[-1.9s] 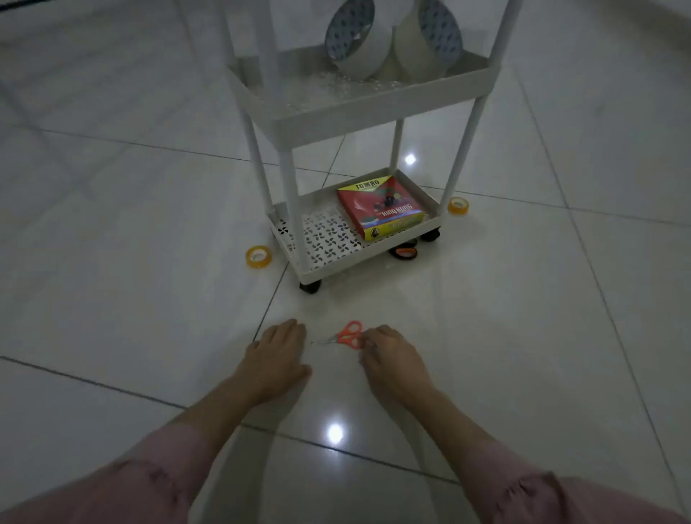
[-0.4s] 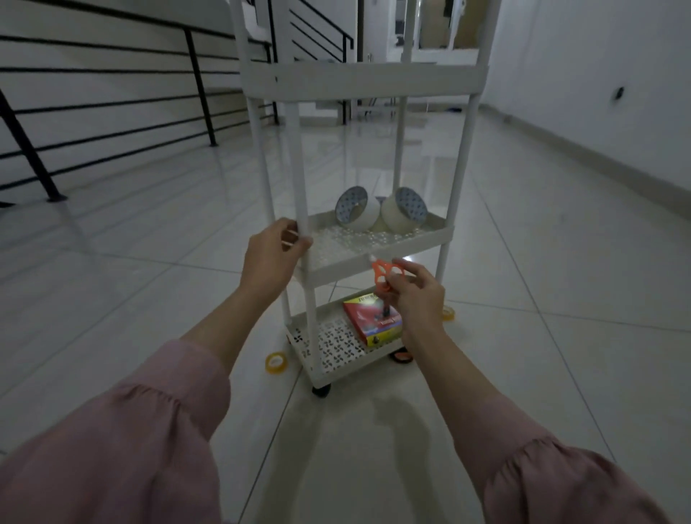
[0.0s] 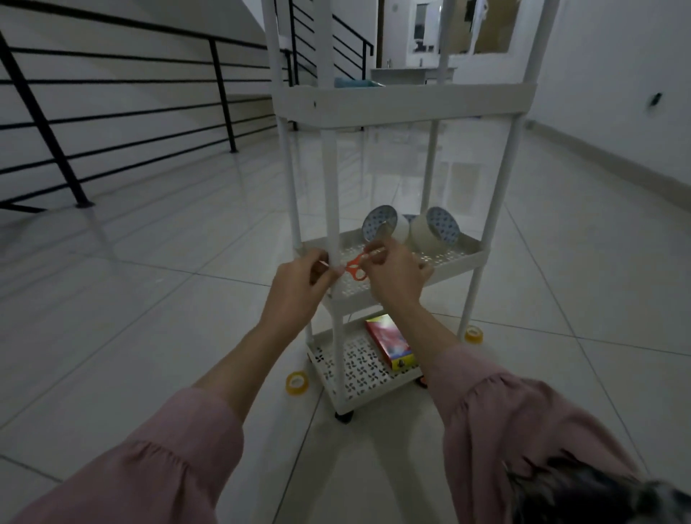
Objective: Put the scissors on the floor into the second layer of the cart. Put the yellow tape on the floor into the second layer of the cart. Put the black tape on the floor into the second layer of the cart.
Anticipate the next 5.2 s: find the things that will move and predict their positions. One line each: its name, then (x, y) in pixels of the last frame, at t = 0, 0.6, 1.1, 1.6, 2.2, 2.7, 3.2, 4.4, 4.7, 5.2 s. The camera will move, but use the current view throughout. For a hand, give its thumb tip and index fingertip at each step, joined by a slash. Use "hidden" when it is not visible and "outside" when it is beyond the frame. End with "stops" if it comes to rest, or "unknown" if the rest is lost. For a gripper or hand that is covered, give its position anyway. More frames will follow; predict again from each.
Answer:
small orange scissors: (354, 266) (347, 286) stops
yellow tape roll: (297, 382) (297, 382) (291, 382) (289, 427) (405, 284) (401, 268) (409, 269) stops
black and orange scissors: (426, 380) (426, 380) (426, 380) (426, 380) (426, 380) (426, 380) (426, 380) (500, 393) (480, 329) (384, 266)
left hand: (341, 263)/(333, 260) (261, 378)/(258, 382) (269, 447)/(254, 415) (261, 443)/(248, 434) (343, 272)/(329, 287) (342, 275)/(330, 290) (437, 377)/(431, 378) (495, 408)/(490, 403) (444, 298)/(432, 273) (336, 283)/(330, 265)
right hand: (366, 256)/(365, 249) (315, 401)/(323, 391) (297, 406)/(290, 393) (295, 433)/(292, 428) (415, 292)/(411, 288) (407, 266)/(400, 263) (478, 363)/(475, 354) (494, 383)/(496, 396) (482, 326)/(483, 336) (380, 255)/(383, 255)

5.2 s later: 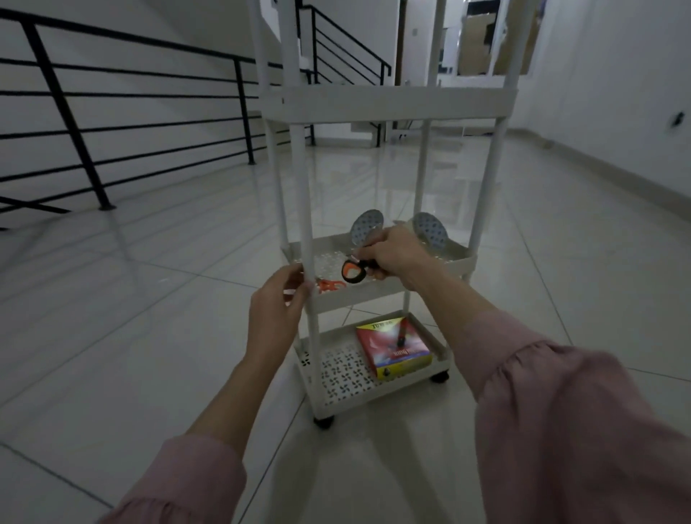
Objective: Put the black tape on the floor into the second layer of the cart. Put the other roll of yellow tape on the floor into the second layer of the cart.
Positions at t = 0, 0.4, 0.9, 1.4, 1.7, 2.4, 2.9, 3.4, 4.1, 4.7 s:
black and orange scissors: (362, 267) (335, 280) stops
yellow tape roll: (465, 348) (465, 348) (465, 348) (465, 348) (468, 351) (508, 364) (385, 253) (372, 265) (392, 277) (392, 277)
left hand: (308, 279)/(304, 263) (304, 278)/(296, 258) (469, 396)/(462, 387) (491, 419)/(472, 380) (489, 419)/(471, 379) (487, 373)/(475, 370) (354, 238)/(335, 227) (310, 231)/(294, 208) (183, 8)/(209, 50) outside
right hand: (355, 255)/(359, 255) (345, 264)/(351, 257) (496, 391)/(498, 385) (476, 365)/(474, 346) (474, 359)/(472, 349) (515, 366)/(515, 369) (394, 256)/(393, 259) (376, 257)/(382, 259) (463, 77)/(451, 103) outside

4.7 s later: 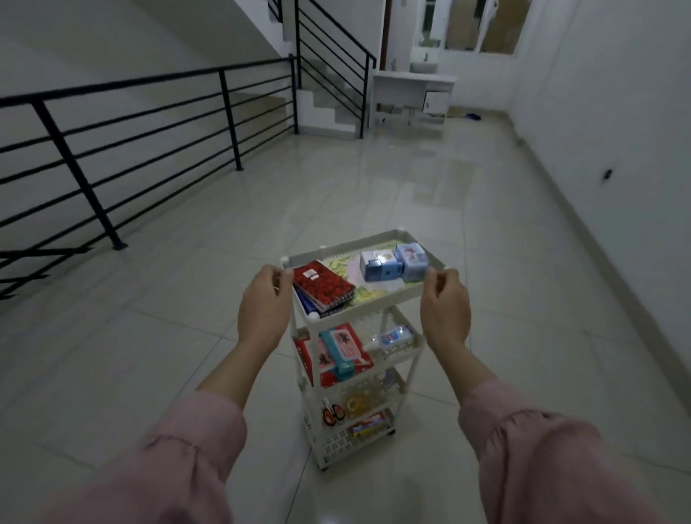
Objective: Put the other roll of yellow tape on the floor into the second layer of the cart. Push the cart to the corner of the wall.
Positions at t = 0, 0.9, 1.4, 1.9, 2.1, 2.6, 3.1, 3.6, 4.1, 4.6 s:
white tiered rolling cart: (356, 346) (362, 347) (378, 356) (390, 364) (406, 370) (420, 379) (425, 398) (428, 408) (425, 416) (465, 488)
left hand: (287, 264)/(287, 278) (344, 232)/(342, 229) (343, 241)/(355, 233) (342, 235)/(355, 229) (356, 246)/(366, 239) (370, 263)/(375, 258) (397, 259)/(402, 240) (399, 272)/(407, 250) (396, 268)/(411, 257) (455, 325)/(476, 308)
right hand: (433, 267)/(430, 279) (413, 232)/(416, 240) (368, 273)/(389, 286) (368, 289)/(386, 295) (409, 299)/(412, 307) (395, 318)/(420, 359) (434, 347)/(463, 372) (442, 349)/(469, 388) (432, 359)/(478, 417) (506, 460)/outside

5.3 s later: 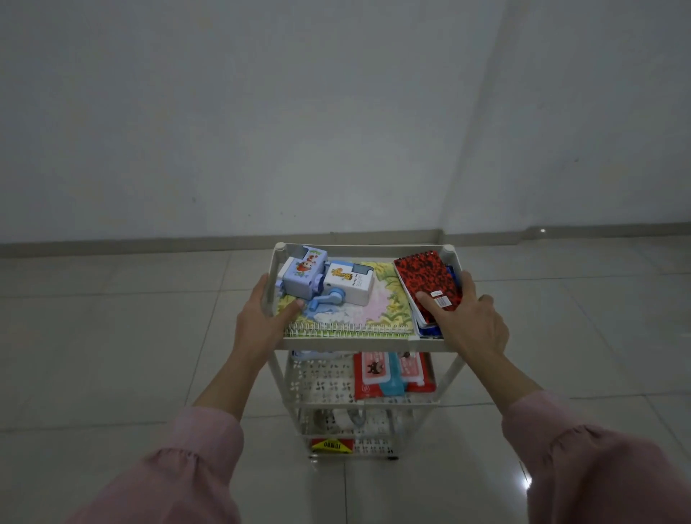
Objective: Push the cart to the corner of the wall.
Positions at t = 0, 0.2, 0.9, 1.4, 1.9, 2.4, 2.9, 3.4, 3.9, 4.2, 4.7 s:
white tiered rolling cart: (362, 351) (360, 327) (390, 277) (417, 246) (417, 222) (426, 200) (425, 189) (428, 184) stops
left hand: (303, 298)/(271, 270) (312, 256)/(288, 235) (376, 187)/(355, 173) (417, 154)/(394, 144) (426, 129)/(407, 121) (438, 111)/(421, 104) (442, 101)/(420, 98) (436, 99)/(418, 94) (431, 95)/(419, 100) stops
right hand: (421, 290)/(464, 271) (416, 249)/(454, 238) (458, 188)/(485, 190) (487, 155)/(509, 159) (484, 129)/(503, 132) (490, 108)/(506, 110) (488, 100)/(503, 102) (487, 95)/(501, 98) (502, 96)/(503, 103) stops

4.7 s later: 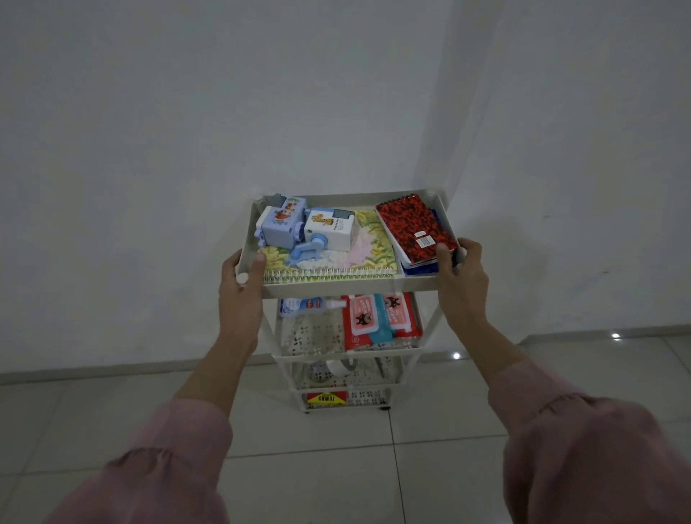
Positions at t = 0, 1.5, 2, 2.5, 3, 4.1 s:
left hand: (259, 253)/(248, 247) (308, 350)/(261, 340) (296, 383)/(293, 382) (300, 401)/(290, 389) (263, 475)/(242, 461) (358, 423)/(354, 405)
right hand: (442, 241)/(456, 238) (408, 356)/(444, 333) (408, 379)/(409, 374) (383, 399)/(404, 391) (272, 473)/(273, 447) (377, 461)/(378, 433)

